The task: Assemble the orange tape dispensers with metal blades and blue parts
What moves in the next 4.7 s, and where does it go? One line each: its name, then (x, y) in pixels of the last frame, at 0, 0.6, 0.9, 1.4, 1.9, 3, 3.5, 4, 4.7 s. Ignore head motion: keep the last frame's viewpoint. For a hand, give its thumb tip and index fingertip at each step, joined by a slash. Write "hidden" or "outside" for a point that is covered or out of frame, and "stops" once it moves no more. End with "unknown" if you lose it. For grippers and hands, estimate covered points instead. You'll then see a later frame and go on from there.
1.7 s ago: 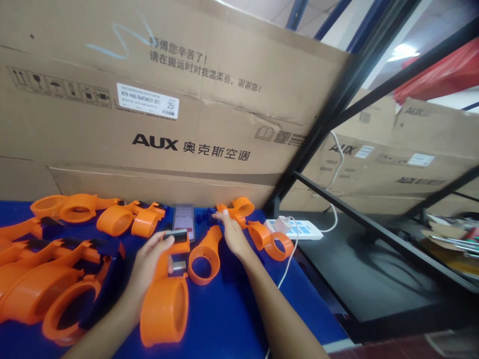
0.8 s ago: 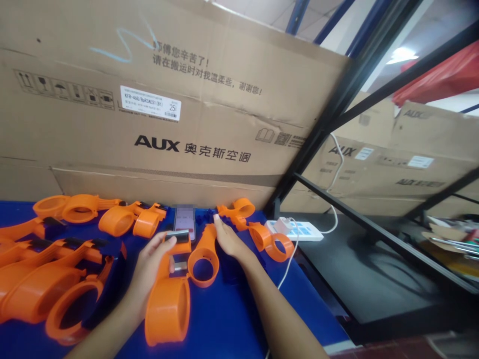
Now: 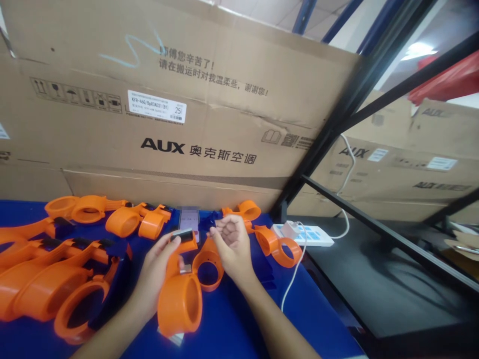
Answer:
orange tape dispenser: (178, 295) (188, 293) (181, 293) (183, 299) (183, 305) (176, 314) (188, 316) (181, 309) (165, 291)
small blue clip: (213, 230) (211, 239) (198, 236) (194, 242) (194, 244) (197, 247) hidden hidden hidden
right hand: (213, 227)/(220, 221) (206, 237)/(206, 234) (204, 234)/(196, 221) (199, 246)/(196, 242) (194, 251)/(199, 256) (205, 245)/(204, 246) (202, 250)/(196, 237) (195, 248)/(203, 245) (197, 244)/(195, 258)

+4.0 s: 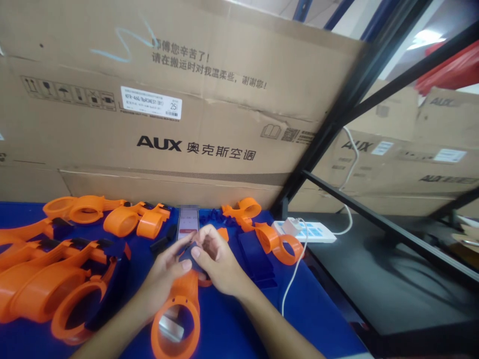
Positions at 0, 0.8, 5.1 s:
orange tape dispenser: (178, 309) (163, 290) (137, 275)
left hand: (192, 257)/(196, 233) (153, 231)/(176, 225) (138, 228)/(161, 234)
right hand: (192, 247)/(201, 244) (195, 243)/(193, 257) (238, 236)/(225, 230)

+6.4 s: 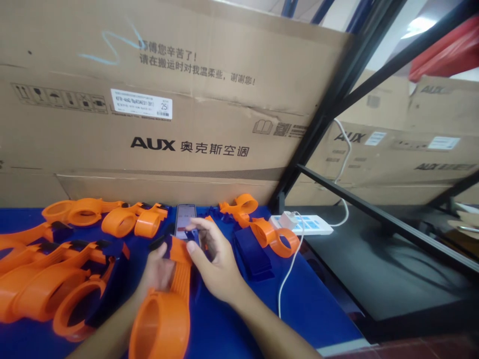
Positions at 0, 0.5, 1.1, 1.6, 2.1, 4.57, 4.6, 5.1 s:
orange tape dispenser: (165, 309) (183, 289) (173, 239) (174, 243) (171, 247) (96, 310) (98, 309) (112, 277)
blue plastic cover plate: (196, 254) (203, 239) (202, 238) (202, 240) (190, 253) hidden hidden hidden
left hand: (172, 242)/(187, 237) (171, 238)/(191, 229) (175, 248)/(170, 225) (179, 258)/(166, 224) (176, 251)/(163, 239) (101, 320)/(97, 322) (101, 320)/(97, 322) (121, 287)/(94, 264)
right hand: (192, 239)/(190, 221) (201, 229)/(198, 214) (195, 248)/(188, 231) (196, 254)/(192, 224) (183, 268)/(186, 241) (213, 229)/(201, 230) (213, 229)/(201, 230) (217, 221)/(210, 223)

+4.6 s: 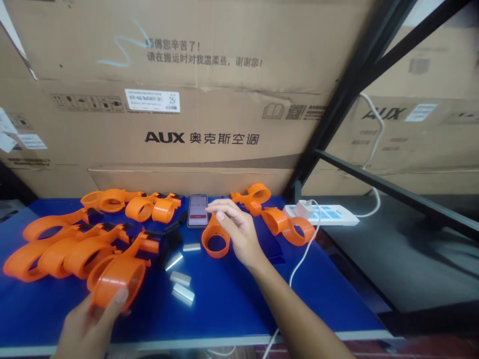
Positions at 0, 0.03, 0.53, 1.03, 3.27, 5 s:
orange tape dispenser: (123, 275) (125, 275) (135, 252) (131, 249) stops
orange tape dispenser: (216, 237) (216, 237) (216, 237) (214, 235) (167, 235) (166, 237)
left hand: (127, 284)/(125, 286) (127, 284)/(125, 286) (142, 261)/(121, 242) (166, 269)/(163, 250) (167, 207)/(174, 225) (165, 210)/(171, 222)
right hand: (218, 211)/(207, 213) (218, 211)/(207, 213) (223, 205)/(216, 208) (220, 231)/(219, 210) (191, 232)/(191, 249) (191, 260)/(189, 249)

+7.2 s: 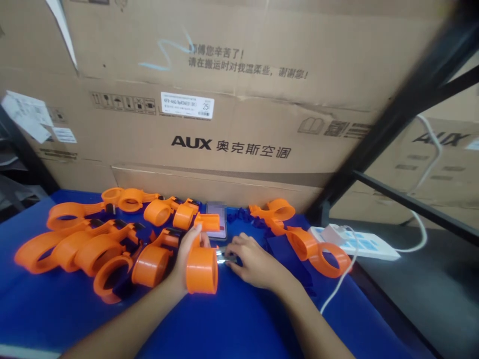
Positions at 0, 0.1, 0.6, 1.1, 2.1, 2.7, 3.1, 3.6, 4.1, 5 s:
orange tape dispenser: (202, 258) (201, 258) (202, 260) (202, 262) (206, 271) (209, 278) (207, 274) (209, 273) (196, 263) (182, 255)
metal blade: (225, 256) (221, 255) (231, 230) (232, 228) (242, 224) (239, 231) (231, 225) (226, 224) (205, 216) (189, 209)
left hand: (201, 222)/(198, 243) (201, 222)/(199, 243) (201, 226)/(205, 248) (202, 226)/(206, 249) (209, 233)/(210, 254) (214, 237)/(211, 254) (209, 234)/(205, 256) (209, 232)/(206, 252) (199, 225)/(195, 244) (183, 217)/(182, 231)
right hand: (229, 259)/(226, 259) (228, 254)/(227, 257) (232, 232)/(227, 231) (230, 230)/(229, 232) (239, 225)/(239, 230) (236, 232)/(238, 239) (238, 227)/(235, 226) (235, 231)/(227, 234) (232, 233)/(225, 223) (241, 237)/(244, 235)

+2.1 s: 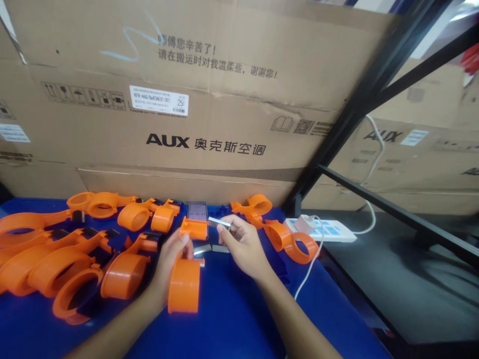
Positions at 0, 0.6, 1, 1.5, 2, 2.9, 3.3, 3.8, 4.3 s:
orange tape dispenser: (186, 272) (189, 279) (187, 275) (189, 274) (176, 265) (160, 259) (157, 264) (162, 264) (180, 271)
metal blade: (219, 221) (216, 229) (209, 224) (203, 223) (182, 216) (165, 210) (161, 209) (167, 210) (183, 217)
black plastic blade guard: hidden hidden hidden hidden hidden (182, 230) (183, 251) (188, 255) (215, 216)
left hand: (188, 233)/(190, 254) (194, 237)/(191, 254) (189, 234)/(186, 257) (189, 232)/(186, 253) (178, 226)/(174, 246) (160, 219)/(160, 234) (152, 221)/(158, 240) (161, 222)/(163, 242) (179, 227)/(174, 246)
right hand: (218, 223)/(218, 228) (215, 230)/(218, 236) (217, 224)/(215, 224) (213, 229)/(206, 233) (212, 231)/(206, 221) (223, 233)/(226, 232) (184, 279)/(177, 263) (182, 274)/(183, 265) (220, 223)/(221, 213)

